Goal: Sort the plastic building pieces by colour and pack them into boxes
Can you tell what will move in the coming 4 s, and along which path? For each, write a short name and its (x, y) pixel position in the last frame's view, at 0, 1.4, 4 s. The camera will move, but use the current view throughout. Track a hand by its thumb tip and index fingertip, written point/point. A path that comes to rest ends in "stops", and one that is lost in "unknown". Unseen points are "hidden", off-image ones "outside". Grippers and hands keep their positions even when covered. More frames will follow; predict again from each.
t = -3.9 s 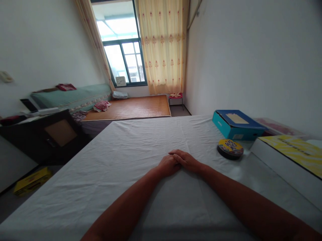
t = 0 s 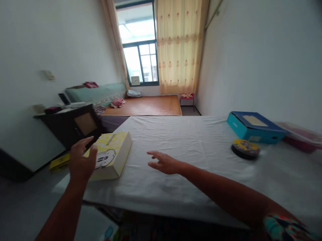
blue cardboard box: (254, 127) (238, 123) (129, 124)
left hand: (95, 147)/(93, 139) (227, 118)/(228, 121) (140, 127)/(138, 119)
right hand: (149, 164)/(146, 153) (249, 124)/(248, 127) (179, 149)/(176, 146)

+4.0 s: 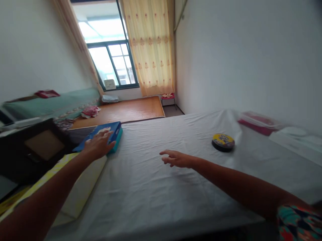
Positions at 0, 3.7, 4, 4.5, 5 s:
white plastic lidded box: (299, 143) (299, 143) (299, 143) (299, 143) (249, 141)
left hand: (114, 142)/(112, 132) (123, 149)/(119, 142) (139, 146)/(139, 138) (223, 148)/(215, 131) (236, 149)/(221, 134)
right hand: (162, 159)/(159, 155) (143, 153)/(141, 140) (186, 152)/(181, 140) (302, 139)/(319, 127) unknown

